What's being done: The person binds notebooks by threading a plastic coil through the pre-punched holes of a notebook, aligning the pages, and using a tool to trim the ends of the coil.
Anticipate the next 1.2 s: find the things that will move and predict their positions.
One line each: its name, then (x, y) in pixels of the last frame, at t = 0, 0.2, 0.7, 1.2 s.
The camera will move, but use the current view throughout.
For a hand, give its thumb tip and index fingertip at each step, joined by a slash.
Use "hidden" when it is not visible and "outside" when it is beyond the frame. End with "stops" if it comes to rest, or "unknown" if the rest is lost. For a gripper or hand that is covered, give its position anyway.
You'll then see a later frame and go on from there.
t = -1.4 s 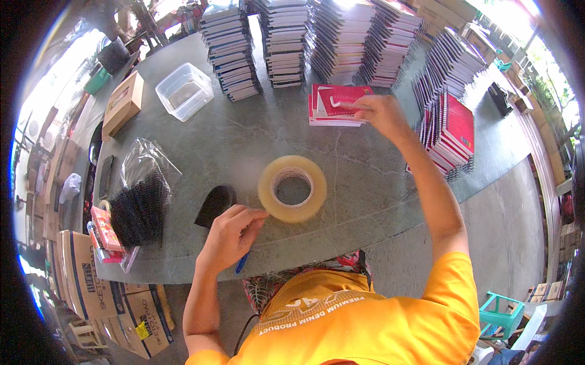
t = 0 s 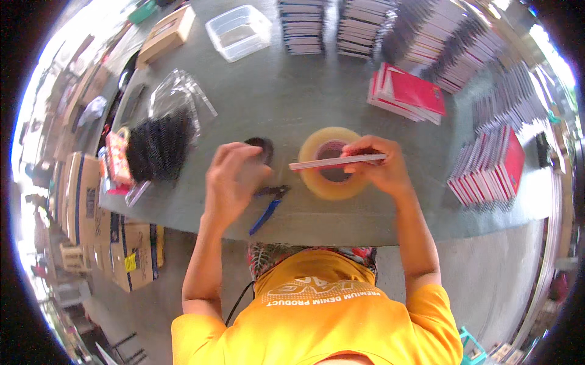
red unbound notebook: (336, 162) (329, 157) (341, 140) (337, 140)
black curved sheet piece: (258, 153) (255, 160) (274, 132) (274, 132)
left hand: (260, 167)/(253, 152) (234, 184)/(231, 174) (181, 181)/(177, 179) (200, 118)/(209, 114)
right hand: (344, 169)/(345, 154) (334, 167)/(335, 157) (347, 153)/(348, 137) (341, 149)/(342, 131)

